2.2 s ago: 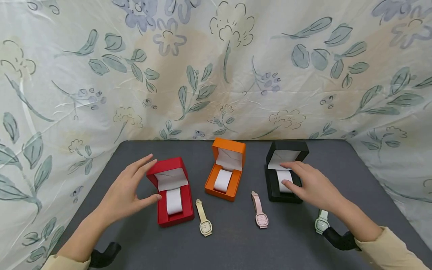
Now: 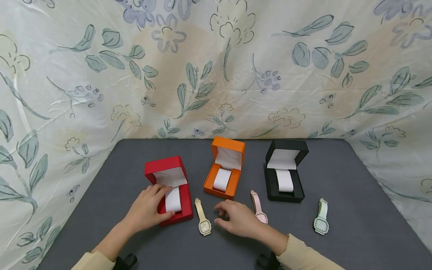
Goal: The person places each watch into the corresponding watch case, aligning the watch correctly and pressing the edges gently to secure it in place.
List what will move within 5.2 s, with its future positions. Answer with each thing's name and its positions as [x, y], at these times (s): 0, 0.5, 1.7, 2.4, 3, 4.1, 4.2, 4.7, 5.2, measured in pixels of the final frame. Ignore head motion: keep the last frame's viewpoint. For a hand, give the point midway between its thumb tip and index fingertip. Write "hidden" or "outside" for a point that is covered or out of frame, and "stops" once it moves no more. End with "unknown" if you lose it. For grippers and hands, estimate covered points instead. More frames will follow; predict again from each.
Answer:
white watch cushion: [173, 200] [173, 200] [172, 198] [174, 201] [184, 204] [203, 210] [203, 209] stops
pale yellow watch: [205, 225] [204, 225] [202, 227] [207, 220] [212, 207] [213, 203] stops
left hand: [173, 203] [174, 202] [172, 200] [175, 204] [185, 207] [206, 214] [206, 213] [205, 212] [204, 208]
right hand: [216, 217] [208, 225] [205, 229] [209, 222] [214, 206] stops

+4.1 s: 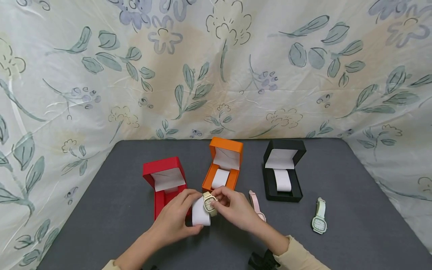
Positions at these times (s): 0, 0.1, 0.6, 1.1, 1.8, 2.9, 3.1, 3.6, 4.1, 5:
white watch cushion: [200, 211] [201, 210] [200, 210] [199, 207] [199, 205] [199, 203] [199, 202] [200, 204] [202, 205] [207, 202]
left hand: [204, 214] [204, 214] [203, 213] [201, 209] [200, 206] [201, 203] [201, 203] [202, 207] stops

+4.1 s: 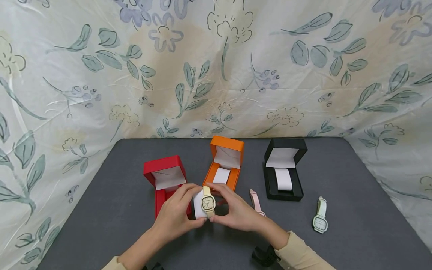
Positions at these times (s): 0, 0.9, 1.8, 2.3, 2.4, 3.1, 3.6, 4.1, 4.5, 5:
white watch cushion: [203, 204] [208, 201] [210, 202] [204, 202] [202, 202] [195, 204] [183, 200] [174, 198] [170, 198] [170, 200]
pale yellow watch: [209, 202] [214, 200] [211, 202] [205, 202] [203, 201] [195, 203] [183, 199] [174, 196] [171, 196] [170, 198]
left hand: [205, 206] [206, 204] [208, 206] [202, 205] [200, 205] [193, 207] [181, 203] [172, 201] stops
right hand: [209, 202] [212, 200] [210, 202] [209, 201] [209, 201] [200, 204] [188, 200] [179, 197] [175, 198] [175, 199]

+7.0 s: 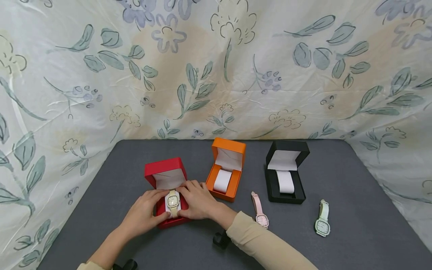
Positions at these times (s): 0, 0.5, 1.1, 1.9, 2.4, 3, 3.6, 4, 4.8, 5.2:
red watch box: [169, 193] [169, 193] [169, 193] [169, 193] [171, 193] [171, 194] [171, 196] [171, 199] stops
left hand: [170, 205] [167, 202] [154, 189] [143, 170] [146, 169] [148, 172] [150, 178] [151, 183] [152, 194] [154, 201]
right hand: [178, 203] [181, 196] [188, 179] [181, 162] [180, 162] [179, 166] [179, 173] [180, 178] [181, 188] [183, 194]

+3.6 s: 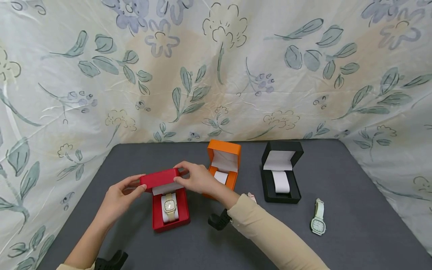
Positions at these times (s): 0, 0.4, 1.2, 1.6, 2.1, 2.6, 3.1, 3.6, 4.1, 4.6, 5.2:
left hand: [145, 181] [146, 186] [148, 197] [150, 203] [155, 211] [157, 218] [157, 219] [158, 217] [164, 209] [183, 198] [206, 187]
right hand: [175, 176] [176, 180] [176, 190] [178, 196] [181, 205] [182, 211] [183, 212] [183, 212] [187, 204] [200, 196] [225, 193]

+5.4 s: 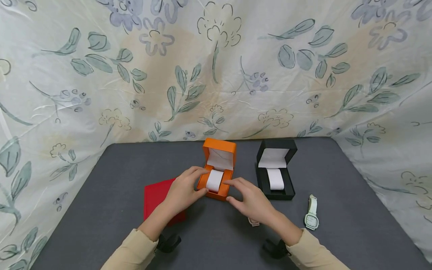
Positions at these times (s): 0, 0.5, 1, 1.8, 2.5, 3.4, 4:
pink watch: [253, 221] [253, 221] [253, 221] [253, 217] [252, 217] [250, 212] [249, 208]
left hand: [209, 182] [217, 178] [219, 177] [219, 181] [220, 181] [220, 178] [217, 177]
right hand: [227, 192] [240, 195] [251, 201] [257, 214] [257, 217] [253, 213] [252, 208]

